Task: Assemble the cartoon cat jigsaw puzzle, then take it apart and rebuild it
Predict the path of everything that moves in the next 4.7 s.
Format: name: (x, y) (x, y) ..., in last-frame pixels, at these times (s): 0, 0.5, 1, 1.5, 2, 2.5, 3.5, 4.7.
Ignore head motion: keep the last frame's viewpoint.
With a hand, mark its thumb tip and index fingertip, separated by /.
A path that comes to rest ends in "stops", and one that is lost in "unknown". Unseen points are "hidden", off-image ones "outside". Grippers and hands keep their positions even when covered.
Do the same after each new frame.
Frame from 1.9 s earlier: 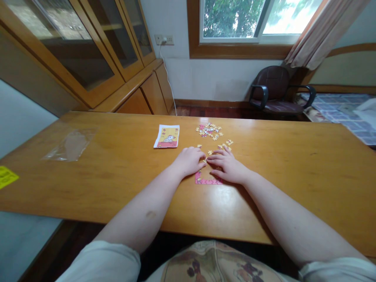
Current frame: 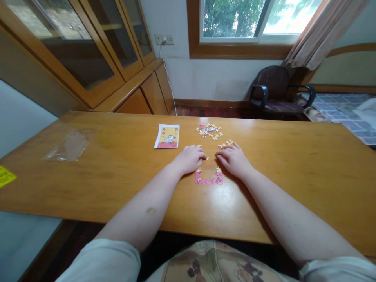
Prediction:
yellow jigsaw piece: (207, 158) (210, 156) (213, 154) (212, 158) stops
yellow patterned jigsaw piece: (216, 154) (216, 150) (217, 146) (213, 148) (211, 151) stops
left hand: (202, 159)/(207, 160) (206, 162)/(212, 159) (206, 162)/(211, 155) (208, 164)/(212, 157) (208, 163)/(211, 154) (209, 163)/(211, 153) (208, 161)/(211, 156) (210, 161)/(211, 149)
right hand: (218, 156)/(216, 156) (216, 160)/(213, 158) (220, 154)/(219, 149) (215, 158)/(213, 149) (215, 158)/(211, 153) (214, 158)/(211, 152) (214, 156)/(214, 156) (213, 159)/(213, 161)

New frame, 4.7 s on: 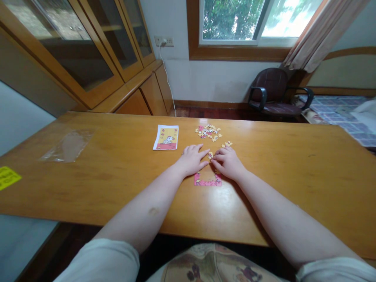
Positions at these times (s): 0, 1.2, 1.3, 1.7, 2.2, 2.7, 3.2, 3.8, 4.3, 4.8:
yellow patterned jigsaw piece: (210, 154) (210, 153) (210, 153) (212, 152) (216, 148) stops
left hand: (209, 163)/(210, 150) (205, 158)/(209, 157) (205, 159)/(209, 157) (203, 157)/(209, 153) (197, 152)/(199, 149) (199, 154)/(200, 150) (195, 151)/(198, 146) (193, 147)/(196, 145) (194, 147)/(196, 146) (187, 145)/(190, 143)
right hand: (212, 160)/(212, 162) (215, 158)/(213, 158) (214, 158)/(213, 159) (214, 158)/(213, 157) (218, 155)/(216, 154) (220, 153)/(218, 153) (223, 151)/(220, 151) (236, 149)/(231, 148) (228, 154)/(224, 153) (228, 153)/(225, 152)

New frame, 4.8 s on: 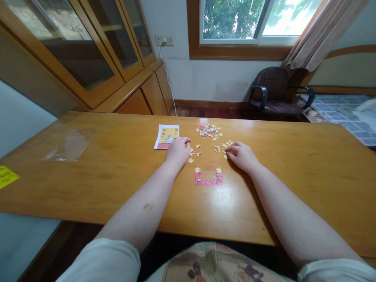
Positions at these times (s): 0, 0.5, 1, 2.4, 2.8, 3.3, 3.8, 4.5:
yellow jigsaw piece: (191, 161) (191, 161) (191, 161) (200, 158) (198, 159) stops
left hand: (187, 144)/(191, 143) (181, 155)/(184, 154) (183, 156)/(186, 154) (198, 158)/(198, 157) (196, 158)/(196, 159) (193, 158)/(193, 160) stops

